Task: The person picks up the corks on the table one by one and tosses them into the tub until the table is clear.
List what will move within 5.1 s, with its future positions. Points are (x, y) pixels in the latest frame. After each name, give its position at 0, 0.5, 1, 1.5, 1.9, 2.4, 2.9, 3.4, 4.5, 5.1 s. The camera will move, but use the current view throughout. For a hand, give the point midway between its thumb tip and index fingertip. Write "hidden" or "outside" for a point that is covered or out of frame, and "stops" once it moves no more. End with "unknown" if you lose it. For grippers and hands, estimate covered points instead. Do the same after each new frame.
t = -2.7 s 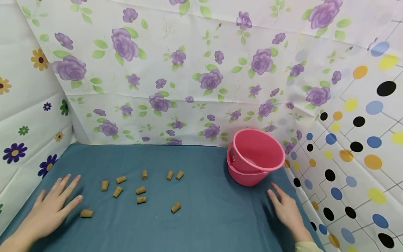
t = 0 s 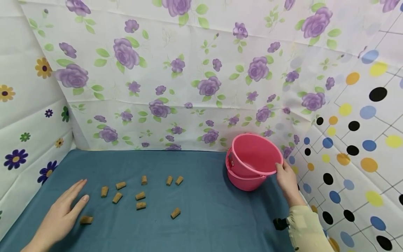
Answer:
pink plastic bucket: (253, 162) (253, 161) (249, 164) (242, 171) (232, 178) (229, 180) stops
left hand: (90, 184) (91, 185) (91, 185) (94, 184) (98, 184) (99, 184) (100, 186) (102, 188) (102, 188) (94, 203)
right hand: (275, 157) (274, 157) (269, 159) (265, 163) (256, 167) (255, 163) stops

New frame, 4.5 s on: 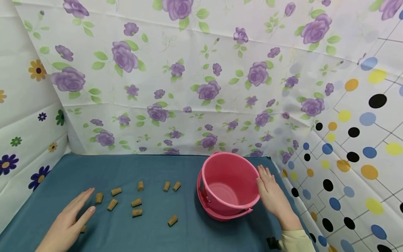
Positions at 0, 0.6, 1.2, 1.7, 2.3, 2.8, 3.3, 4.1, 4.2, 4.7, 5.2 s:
brown cork: (82, 229) (82, 229) (82, 229) (82, 229) (82, 229) (79, 229) (81, 225) (88, 216) (90, 214) (106, 206) (124, 200)
left hand: (97, 194) (89, 211) (84, 228) (81, 229) (80, 229) (80, 231) (82, 229) (90, 218) (93, 216) (107, 207) (126, 200)

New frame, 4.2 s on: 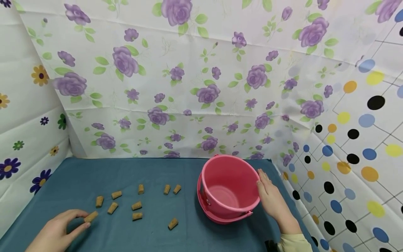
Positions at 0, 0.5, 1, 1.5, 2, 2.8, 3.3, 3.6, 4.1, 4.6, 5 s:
brown cork: (91, 217) (106, 208) (124, 202) (141, 195) (158, 189) (185, 181) (202, 178) (212, 178) (222, 177) (231, 180) (233, 181)
left hand: (94, 219) (108, 210) (126, 203) (141, 195) (157, 191) (183, 183) (199, 179) (208, 179) (218, 178) (226, 181) (228, 182)

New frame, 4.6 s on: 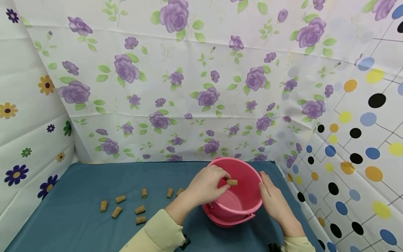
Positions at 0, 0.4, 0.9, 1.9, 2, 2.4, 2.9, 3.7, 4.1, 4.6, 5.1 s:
left hand: (227, 183) (230, 185) (228, 184) (192, 185) (183, 187) (148, 200) (127, 216) (134, 219) (137, 218) (140, 219) (140, 219)

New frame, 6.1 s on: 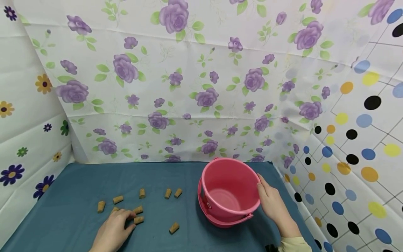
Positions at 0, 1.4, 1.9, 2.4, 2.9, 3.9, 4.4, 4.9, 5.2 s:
brown cork: (139, 220) (142, 213) (145, 211) (154, 204) (163, 198) (178, 189) (183, 187) (190, 184) (195, 183)
left hand: (136, 221) (141, 214) (144, 212) (152, 205) (161, 199) (177, 189) (181, 187) (188, 184) (192, 184)

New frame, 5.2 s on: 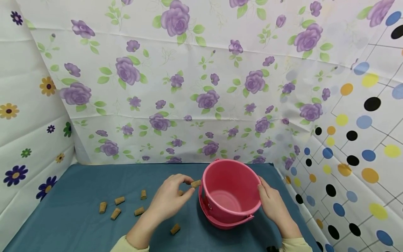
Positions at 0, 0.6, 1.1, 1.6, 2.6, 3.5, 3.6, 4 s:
brown cork: (196, 183) (206, 183) (211, 181) (218, 180) (228, 179) (237, 181) (238, 181) (236, 185)
left hand: (193, 184) (202, 184) (207, 182) (214, 182) (223, 182) (231, 183) stops

